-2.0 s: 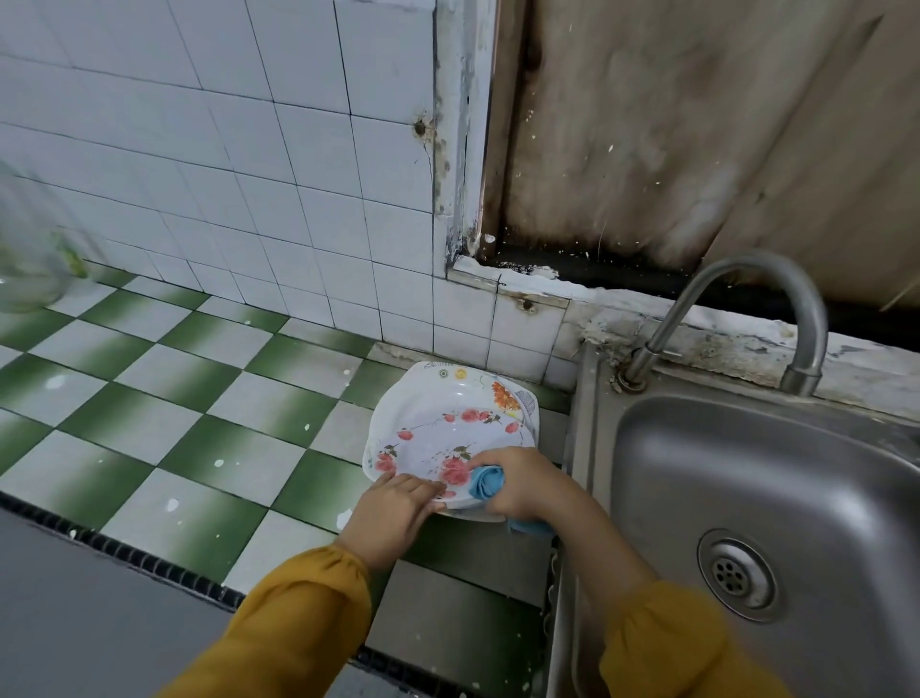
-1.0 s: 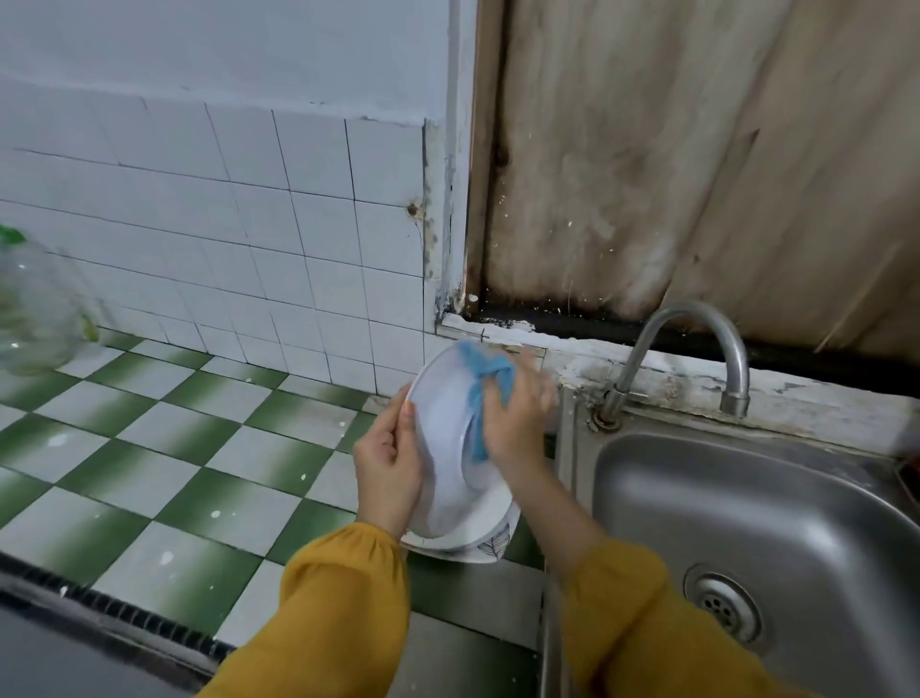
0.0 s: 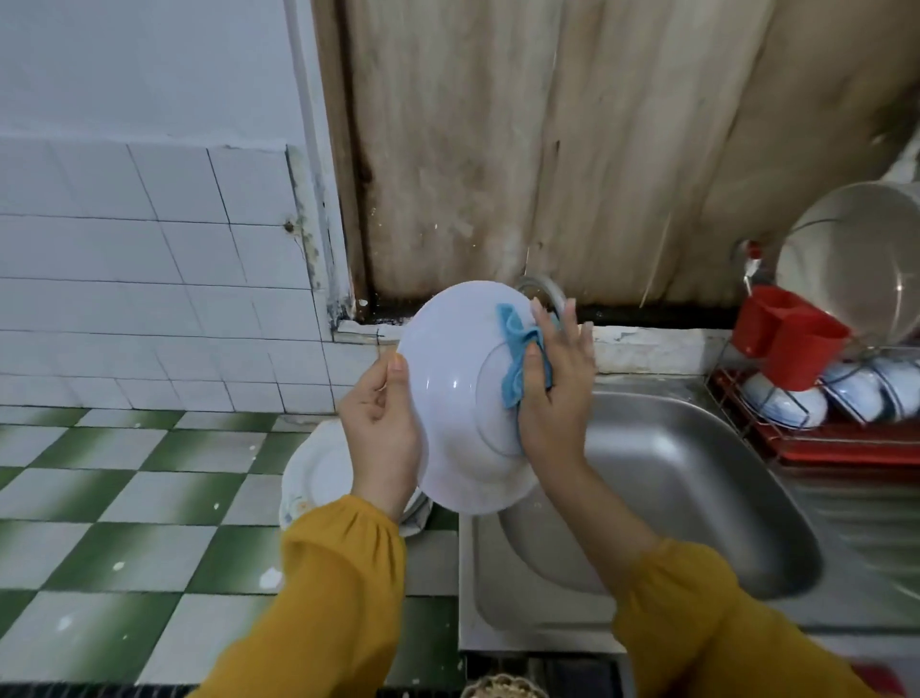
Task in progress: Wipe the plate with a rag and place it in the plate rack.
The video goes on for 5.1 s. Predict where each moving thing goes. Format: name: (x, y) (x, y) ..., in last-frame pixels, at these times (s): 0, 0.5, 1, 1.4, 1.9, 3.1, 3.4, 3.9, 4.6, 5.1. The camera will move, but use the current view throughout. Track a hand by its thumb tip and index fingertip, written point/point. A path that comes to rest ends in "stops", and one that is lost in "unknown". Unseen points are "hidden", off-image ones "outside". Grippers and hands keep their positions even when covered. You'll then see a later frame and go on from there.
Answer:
blue rag: (519, 350) (485, 337) (465, 404) (564, 309) (522, 295) (514, 344) (427, 351) (551, 330) (448, 346) (544, 358)
white deep plate with red roses: (474, 397) (489, 419) (469, 371) (484, 389) (468, 393) (458, 387) (477, 376) (452, 403) (471, 411) (450, 397)
left hand: (395, 358)/(420, 341) (439, 366)/(443, 329) (373, 343)/(380, 320) (381, 339)/(390, 310) (420, 347)/(431, 311) (371, 346)/(366, 305) (386, 348)/(389, 311) (353, 343)/(359, 317) (403, 356)/(409, 322) (363, 351)/(372, 319)
right hand: (531, 342)/(537, 301) (495, 319)/(484, 275) (443, 423)/(422, 395) (579, 308)/(579, 270) (532, 291)/(533, 235) (521, 340)/(521, 290) (415, 376)/(408, 314) (565, 328)/(579, 286) (436, 367)/(436, 299) (544, 349)/(544, 336)

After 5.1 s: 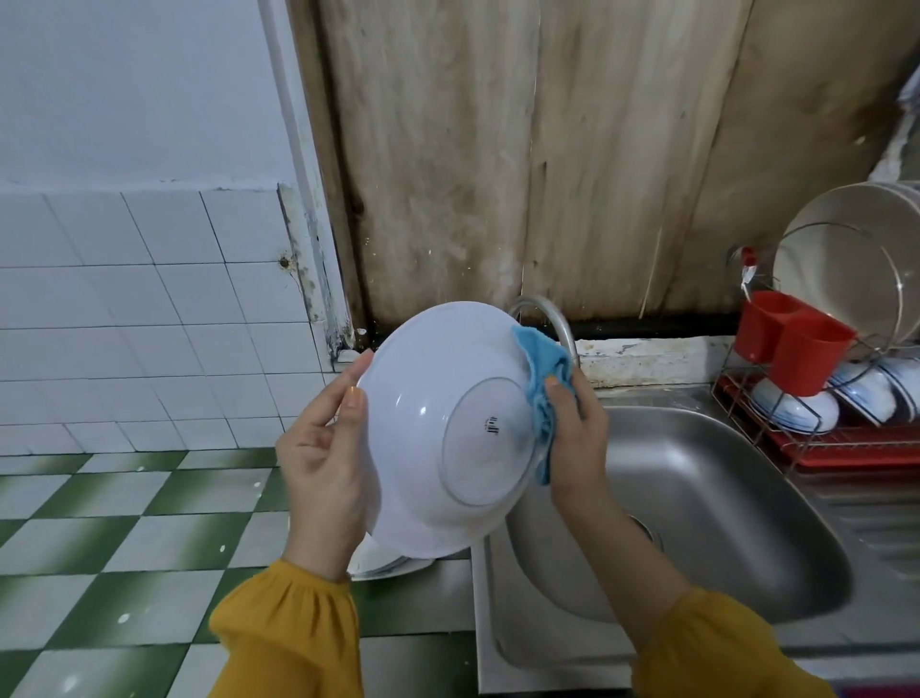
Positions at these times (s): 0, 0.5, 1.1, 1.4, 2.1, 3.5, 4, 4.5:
blue rag: (543, 381) (605, 369) (493, 427) (404, 488) (436, 420) (436, 391) (397, 493) (374, 490)
white deep plate with red roses: (450, 429) (469, 426) (486, 507) (453, 465) (448, 477) (446, 486) (395, 465) (444, 459)
left hand: (358, 389)/(366, 356) (346, 402)/(363, 426) (405, 432)/(413, 398) (362, 412)/(369, 380) (378, 441)/(381, 396) (381, 443)/(378, 396) (311, 439)/(313, 400) (352, 429)/(364, 400)
right hand: (542, 372)/(541, 358) (619, 335)/(599, 341) (500, 405)/(495, 345) (412, 515)/(380, 461) (433, 409)/(458, 339) (431, 379)/(472, 314) (397, 505)/(395, 436) (379, 493)/(384, 420)

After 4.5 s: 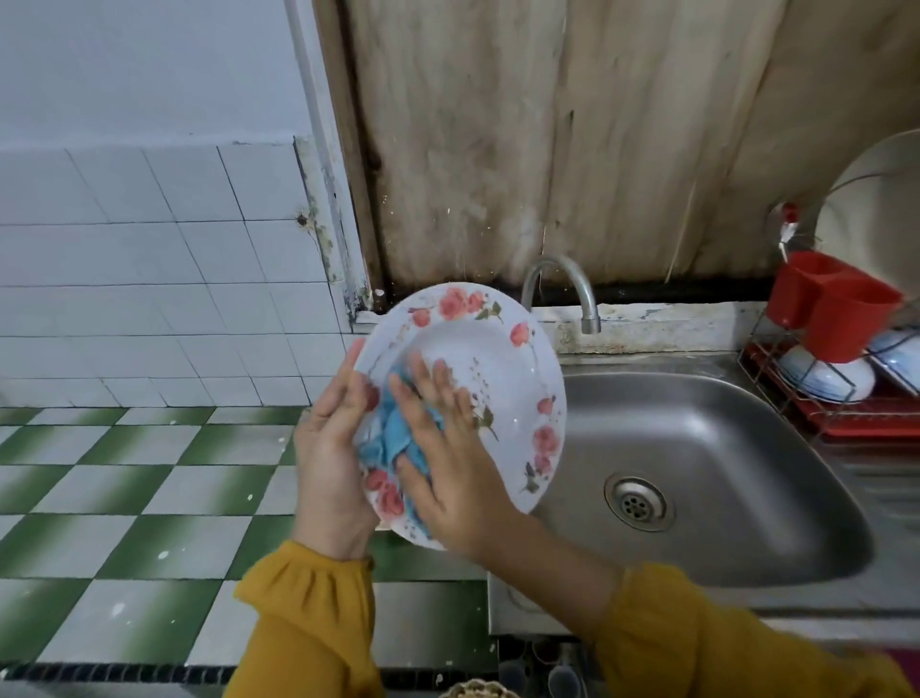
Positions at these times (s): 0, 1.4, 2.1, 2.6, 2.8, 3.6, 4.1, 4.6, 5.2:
blue rag: (391, 439) (712, 349) (747, 384) (866, 335) (872, 320) (769, 460) (793, 303) (754, 357) (767, 376)
white deep plate with red roses: (460, 412) (705, 404) (837, 395) outside outside (847, 424) (876, 448) (813, 422) (824, 413)
left hand: (370, 378)/(381, 352) (644, 352)/(658, 318) (762, 341)/(745, 297) (878, 380)/(843, 329) (877, 401)/(848, 348) (797, 376)/(758, 333) (825, 387)/(805, 340) (762, 389)/(731, 346) (764, 379)/(748, 336)
right hand: (396, 442)/(400, 371) (698, 349)/(771, 290) (709, 399)/(786, 312) (843, 330)/outside (881, 301)/outside (753, 464)/(770, 387) (811, 286)/(838, 239) (754, 348)/(799, 285) (761, 371)/(790, 311)

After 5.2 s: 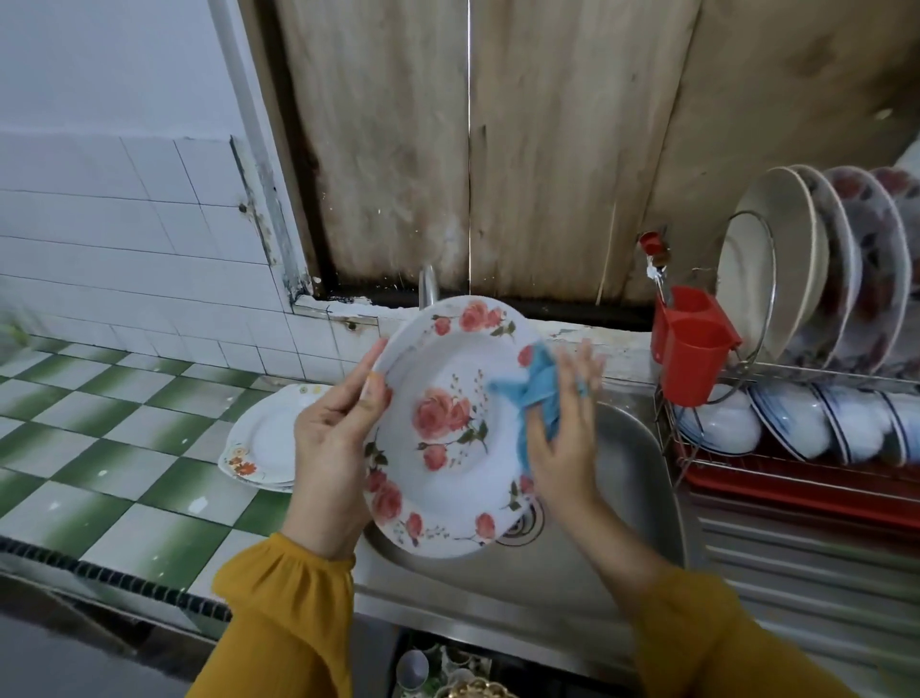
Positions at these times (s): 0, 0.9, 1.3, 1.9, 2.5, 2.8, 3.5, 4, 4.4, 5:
blue rag: (536, 397) (568, 378) (618, 358) (491, 425) (514, 388) (453, 364) (442, 465) (511, 346) (486, 340) (474, 420)
white deep plate with red roses: (457, 426) (469, 404) (495, 420) (466, 464) (465, 433) (484, 461) (439, 413) (454, 426) (451, 428) (448, 410)
left hand: (392, 383)/(395, 343) (434, 373)/(428, 325) (426, 443)/(443, 459) (412, 387)/(403, 355) (406, 374)/(395, 334) (445, 387)/(441, 349) (357, 373)/(351, 339) (438, 390)/(438, 352) (434, 381)/(433, 336) (390, 369)/(381, 337)
right hand: (535, 392)/(566, 337) (574, 367)/(562, 370) (644, 348)/(609, 338) (478, 421)/(461, 380) (502, 391)/(500, 342) (449, 344)/(437, 297) (433, 497)/(412, 457) (516, 334)/(519, 290) (486, 330)/(501, 277) (475, 422)/(477, 361)

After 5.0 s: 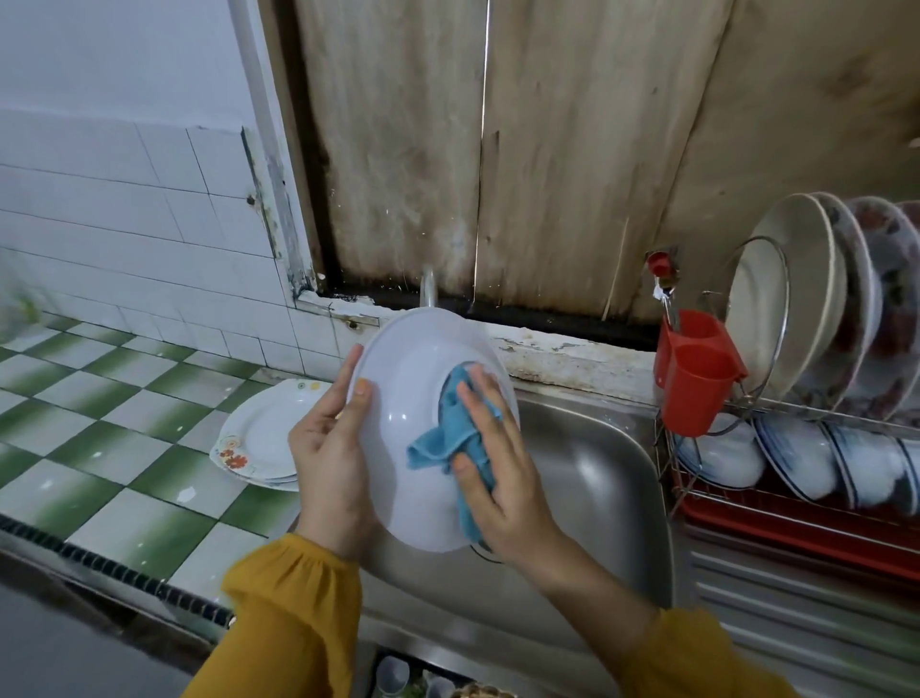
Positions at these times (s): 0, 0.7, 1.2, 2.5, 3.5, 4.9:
blue rag: (457, 439) (590, 400) (450, 427) (756, 503) outside outside
white deep plate with red roses: (431, 427) (466, 449) (481, 518) (579, 438) outside outside
left hand: (374, 381)/(366, 347) (368, 437)/(395, 447) (407, 423)/(406, 373) (472, 374)/(480, 339) outside outside
right hand: (458, 441)/(465, 378) (612, 352)/(582, 375) (441, 403)/(447, 353) (691, 450)/(722, 412) outside outside

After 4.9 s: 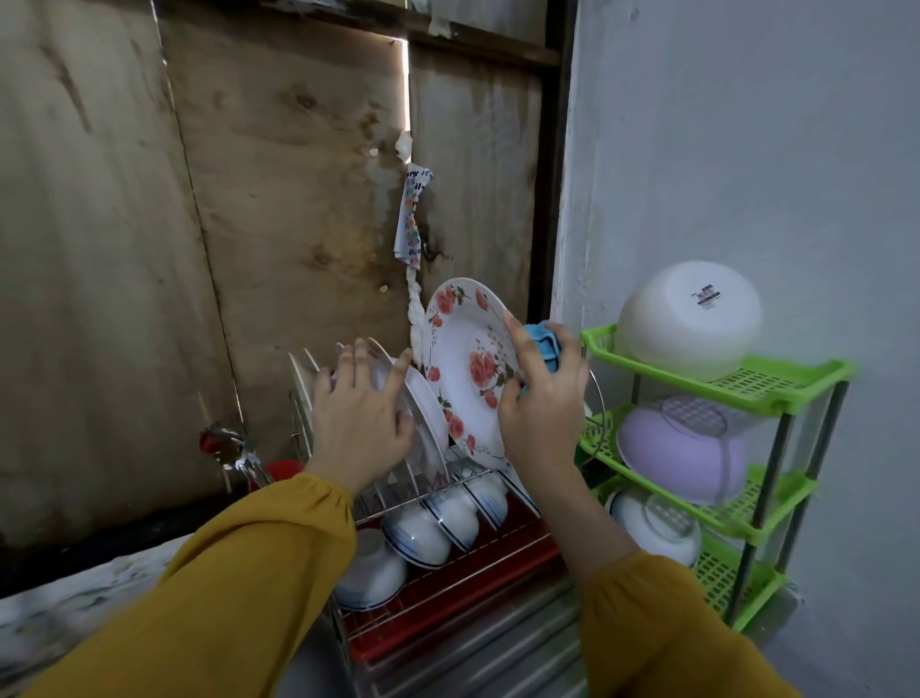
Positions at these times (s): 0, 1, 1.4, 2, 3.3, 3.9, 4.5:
blue rag: (542, 345) (479, 402) (480, 425) (63, 686) outside outside outside
white deep plate with red roses: (476, 373) (433, 400) (437, 403) (379, 422) hidden hidden hidden
left hand: (399, 415)/(391, 370) (402, 413)/(389, 358) (409, 419)/(389, 349) outside outside outside outside
right hand: (521, 387)/(502, 317) (467, 442)/(446, 388) (468, 444)/(460, 378) outside/(30, 608) outside outside outside

